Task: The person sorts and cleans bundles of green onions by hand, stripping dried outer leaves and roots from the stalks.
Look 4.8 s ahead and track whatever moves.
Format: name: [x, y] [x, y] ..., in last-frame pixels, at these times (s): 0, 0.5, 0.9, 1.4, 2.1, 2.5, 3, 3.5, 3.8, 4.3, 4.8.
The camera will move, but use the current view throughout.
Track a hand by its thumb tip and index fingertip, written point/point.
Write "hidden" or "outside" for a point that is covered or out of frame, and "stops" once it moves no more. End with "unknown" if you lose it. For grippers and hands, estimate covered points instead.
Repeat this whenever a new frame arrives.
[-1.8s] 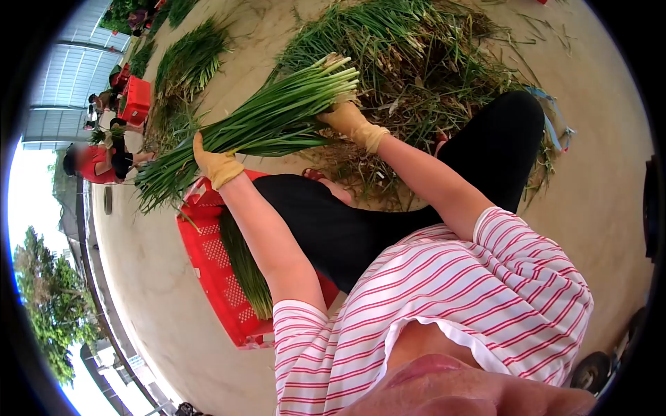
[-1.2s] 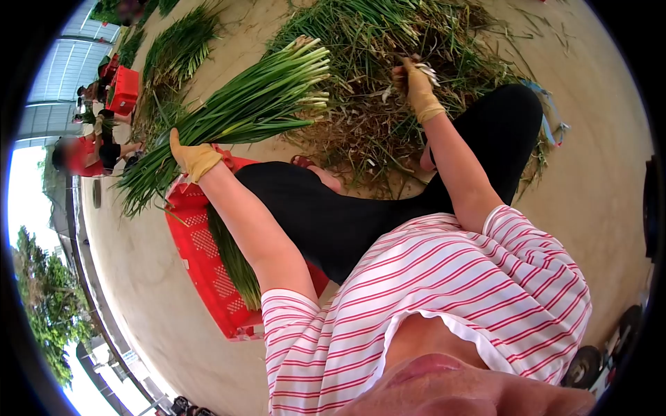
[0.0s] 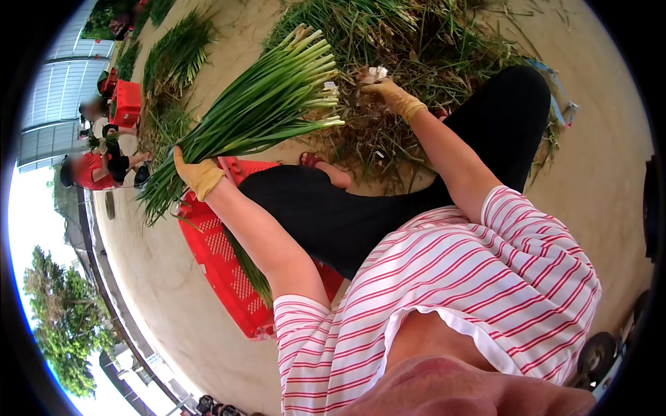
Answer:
bunch of green onions: [248, 108] [248, 110] [249, 107] [247, 108] [243, 109] [241, 112] [239, 117] [228, 123] [242, 113] [247, 115] [237, 119]
left hand: [196, 143]/[175, 143] [198, 148]/[176, 144] [198, 143]/[176, 142] [198, 144]/[175, 143] [175, 150]/[174, 141] [177, 142]/[183, 130] [180, 136]/[186, 125] [168, 151]/[176, 137] [185, 146]/[179, 140] [193, 136]/[187, 130] [179, 153]/[182, 144]
right hand: [361, 86]/[358, 85] [382, 81]/[379, 85] [411, 71]/[407, 78] [352, 109]/[342, 124] [310, 111]/[312, 97] [300, 105]/[301, 110] [271, 136]/[279, 141] [384, 84]/[382, 70] [310, 93]/[312, 85] [353, 87]/[352, 82] [328, 90]/[328, 83]

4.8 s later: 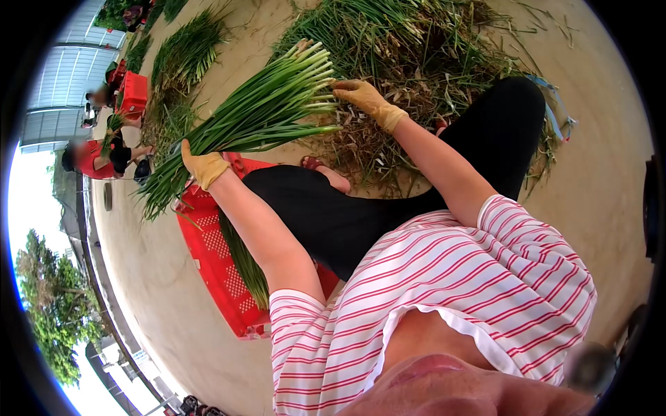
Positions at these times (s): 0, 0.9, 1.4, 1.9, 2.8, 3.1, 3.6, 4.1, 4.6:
bunch of green onions: [246, 114] [251, 116] [252, 113] [244, 114] [248, 115] [247, 116] [248, 123] [245, 120] [240, 131]
right hand: [335, 93]/[336, 87] [360, 82]/[360, 83] [318, 108]/[317, 102] [386, 75]/[381, 76] [369, 65]/[360, 72] [332, 80]/[339, 85] [327, 99]/[333, 97] [381, 75]/[387, 64] [412, 40]/[400, 43]

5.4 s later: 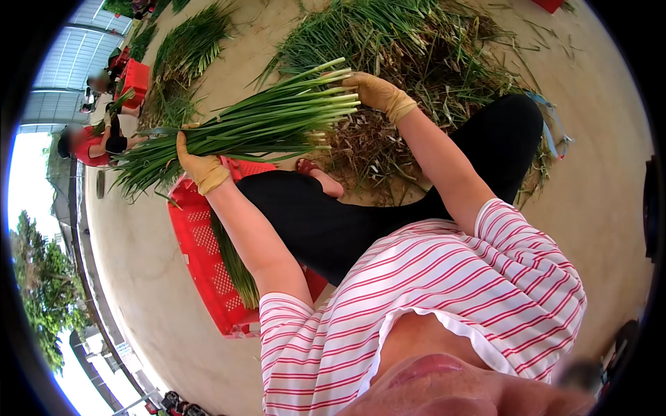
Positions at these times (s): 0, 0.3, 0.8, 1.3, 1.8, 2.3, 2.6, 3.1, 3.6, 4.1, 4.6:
bunch of green onions: [246, 127] [248, 126] [246, 126] [244, 127] [237, 130] [231, 137] [235, 136] [363, 117] [335, 78] [336, 112] [353, 111]
left hand: [179, 135]/[185, 126] [181, 136]/[187, 127] [182, 133]/[190, 124] [188, 125]/[197, 118] [184, 130]/[190, 122] [174, 142]/[178, 135] [182, 129]/[188, 123] [378, 121]/[387, 106] [317, 122]/[288, 91] [356, 157]/[372, 142] [372, 158]/[385, 134]
right hand: [345, 77]/[331, 79] [330, 86]/[320, 85] [334, 79]/[327, 81] [335, 67]/[321, 70] [340, 88]/[339, 87] [407, 74]/[408, 66] [349, 73]/[358, 80] [363, 74]/[341, 77] [340, 97]/[328, 82] [358, 151]/[356, 121] [369, 32]/[371, 24]

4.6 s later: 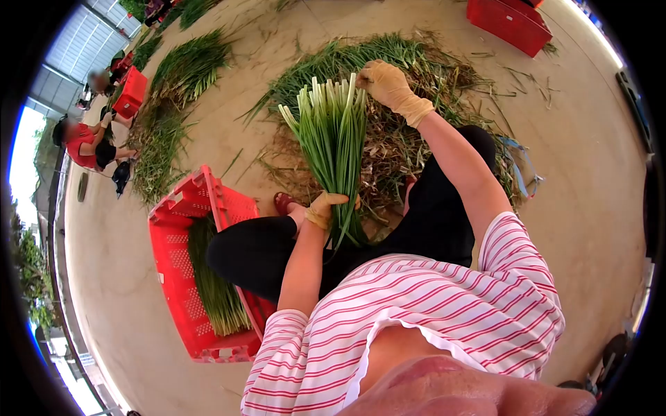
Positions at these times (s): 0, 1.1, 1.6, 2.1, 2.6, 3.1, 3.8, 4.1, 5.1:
bunch of green onions: [333, 154] [319, 170] [322, 169] [326, 169] [332, 168] [337, 166] [327, 158] [339, 160] [337, 169]
left hand: [347, 198]/[361, 177] [347, 205]/[352, 194] [343, 204]/[351, 193] [350, 204]/[355, 193] [354, 208]/[359, 194] [358, 209]/[360, 192] [353, 194]/[343, 180] [341, 199]/[334, 178] [349, 207]/[357, 192]
right hand: [355, 83]/[358, 76] [311, 114]/[310, 104] [350, 73]/[351, 71] [333, 110]/[332, 103] [350, 114]/[348, 109] [355, 118]/[361, 115] [335, 174]/[332, 156] [338, 183]/[331, 172] [371, 109]/[368, 90]

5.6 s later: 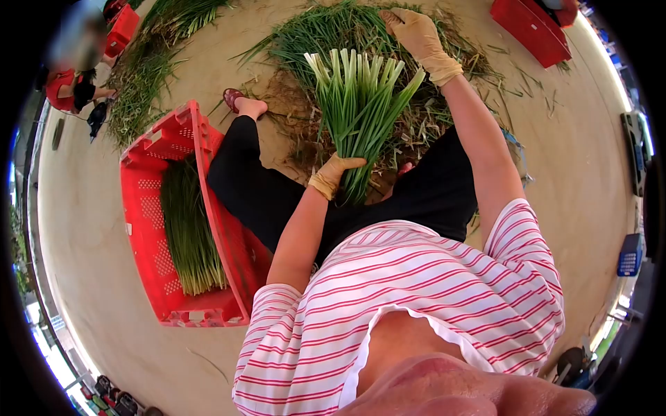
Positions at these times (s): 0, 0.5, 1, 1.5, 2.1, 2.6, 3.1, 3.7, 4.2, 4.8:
left hand: [365, 162]/[370, 145] [361, 159]/[367, 148] [356, 156]/[360, 144] [352, 156]/[360, 142] [355, 159]/[363, 145] [352, 162]/[361, 146] stops
right hand: [376, 20]/[381, 19] [348, 141]/[357, 129] [413, 88]/[410, 82] [378, 117]/[380, 113] [381, 86]/[383, 92] [483, 36]/[475, 38] [390, 109]/[388, 112] [390, 80]/[394, 78] [480, 39]/[474, 38] [385, 124]/[383, 121]

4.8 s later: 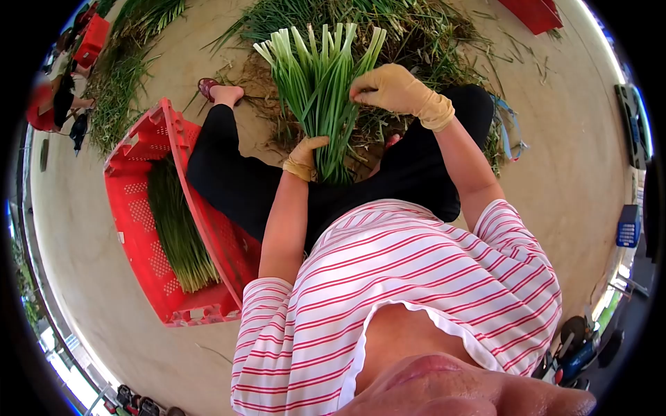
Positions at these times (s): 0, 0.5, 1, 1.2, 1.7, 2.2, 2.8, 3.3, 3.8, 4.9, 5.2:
bunch of green onions: [325, 100] [327, 103] [325, 96] [332, 97] [311, 101] [258, 137] [315, 40] [333, 54] [333, 67] [321, 71] [323, 74]
left hand: [328, 138]/[339, 124] [336, 143]/[344, 124] [332, 137]/[340, 118] [340, 141]/[351, 126] [255, 149]/[237, 123] [239, 100]/[228, 87] [377, 135]/[396, 130] [328, 127]/[313, 99] [347, 130]/[349, 129] [340, 125]/[349, 120] [348, 130]/[356, 125]
right hand: [361, 99]/[360, 95] [338, 54]/[336, 54] [419, 48]/[422, 37] [352, 101]/[330, 104] [318, 116]/[294, 102] [282, 164]/[282, 116] [373, 51]/[330, 66] [343, 78]/[328, 82] [357, 96]/[348, 100] [344, 105]/[340, 105] [343, 120]/[342, 126]

